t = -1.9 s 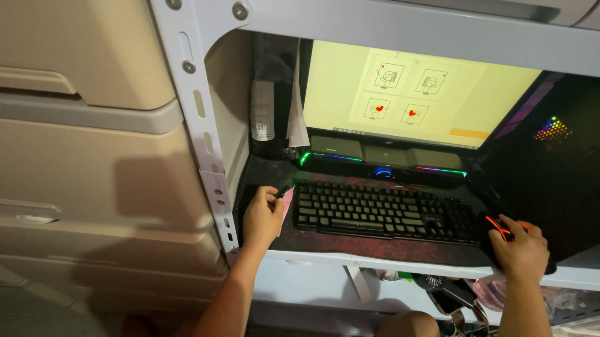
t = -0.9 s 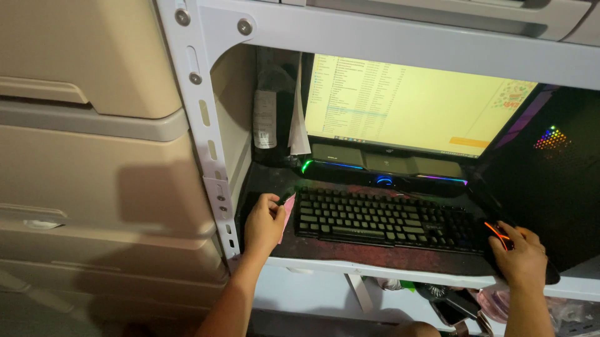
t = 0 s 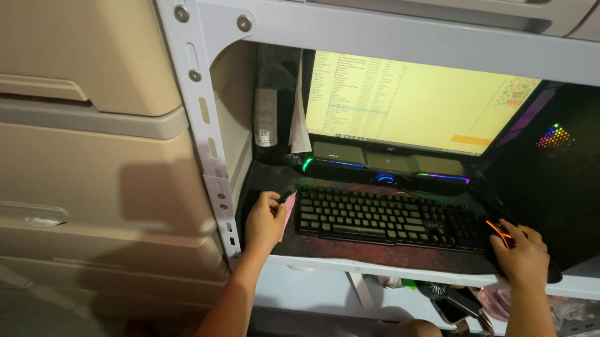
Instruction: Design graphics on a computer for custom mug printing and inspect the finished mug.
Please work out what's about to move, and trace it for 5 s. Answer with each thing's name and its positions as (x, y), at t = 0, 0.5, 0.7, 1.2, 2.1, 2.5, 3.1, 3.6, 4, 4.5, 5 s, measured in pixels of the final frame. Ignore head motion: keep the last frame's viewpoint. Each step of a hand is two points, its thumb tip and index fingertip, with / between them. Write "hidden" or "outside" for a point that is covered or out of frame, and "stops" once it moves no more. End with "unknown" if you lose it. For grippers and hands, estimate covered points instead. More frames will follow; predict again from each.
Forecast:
left hand: (281, 207)/(278, 199) (281, 206)/(277, 199) (281, 207)/(278, 199) (281, 207)/(278, 199) (281, 207)/(279, 200) (281, 208)/(279, 200) (278, 204)/(277, 195) (333, 243)/(313, 192) (329, 236)/(314, 198) (326, 235)/(314, 211) (326, 235)/(316, 215)

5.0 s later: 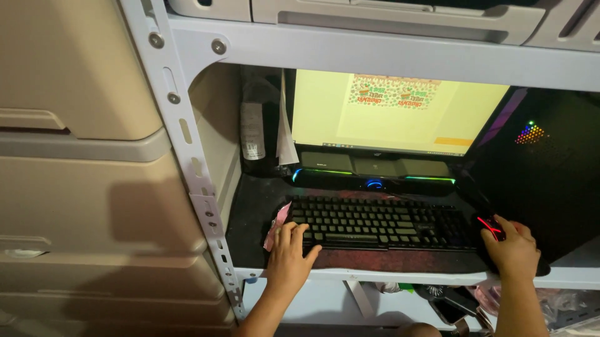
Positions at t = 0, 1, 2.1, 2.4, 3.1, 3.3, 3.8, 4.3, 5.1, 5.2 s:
left hand: (318, 247)/(306, 227) (317, 246)/(305, 228) (322, 247)/(305, 216) (323, 248)/(303, 213) (321, 247)/(303, 218) (321, 247)/(303, 218) (321, 247)/(303, 219) (320, 247)/(302, 217) stops

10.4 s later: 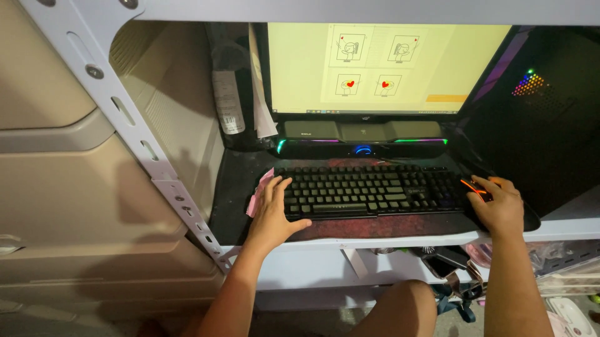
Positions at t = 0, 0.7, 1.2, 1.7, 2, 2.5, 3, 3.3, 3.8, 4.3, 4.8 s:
left hand: (309, 222)/(290, 180) (309, 222)/(290, 179) (309, 222)/(290, 180) (308, 222)/(290, 180) (308, 222)/(290, 180) (308, 222)/(289, 179) (308, 221)/(290, 179) (307, 223)/(287, 180) (306, 221)/(288, 180) (308, 221)/(289, 180) (350, 225)/(337, 182)
right hand: (472, 193)/(475, 175) (472, 193)/(475, 175) (471, 193)/(475, 175) (471, 193)/(474, 175) (470, 193)/(475, 175) (472, 193)/(475, 174) (507, 230)/(524, 221) (556, 287)/(569, 279) outside outside (552, 256)/outside

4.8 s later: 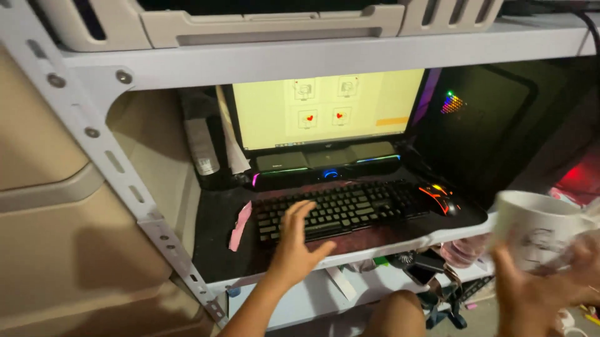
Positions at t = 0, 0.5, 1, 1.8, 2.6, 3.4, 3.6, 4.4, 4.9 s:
white mug with cartoon print: (536, 231) (364, 191) (319, 175) (315, 172) (313, 171) (314, 169) (314, 170) (309, 170) (302, 172)
left hand: (331, 242)/(314, 205) (353, 209)/(338, 177) (311, 188)/(298, 190) (310, 188)/(293, 192) (304, 187)/(291, 192) (305, 186)/(292, 192) (302, 188)/(292, 190) (300, 187)/(290, 192) (300, 183)/(294, 187)
right hand: (501, 240)/(579, 245) (387, 193)/(367, 172) (326, 224)/(329, 180) (309, 224)/(310, 175) (311, 221)/(313, 174) (310, 220)/(313, 174) (310, 223)/(311, 175) (307, 224)/(306, 173) (318, 197)/(325, 175)

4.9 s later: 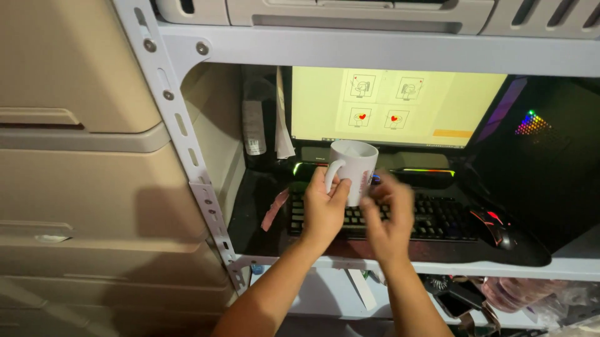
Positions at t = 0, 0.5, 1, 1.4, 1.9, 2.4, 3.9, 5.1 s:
white mug with cartoon print: (352, 171) (357, 180) (345, 188) (348, 191) (346, 191) (345, 192) (346, 194) (349, 190)
left hand: (347, 182)/(340, 184) (347, 183)/(348, 183) (332, 170)/(328, 159) (335, 170)/(333, 159) (332, 170)/(331, 161) (331, 171)/(331, 162) (331, 173)/(332, 165) (369, 218)/(323, 173)
right hand: (363, 199)/(375, 178) (375, 174)/(369, 160) (373, 171)/(359, 170) (377, 174)/(355, 177) (375, 174)/(348, 183) (371, 174)/(346, 188) (373, 174)/(345, 187) (370, 178)/(355, 191)

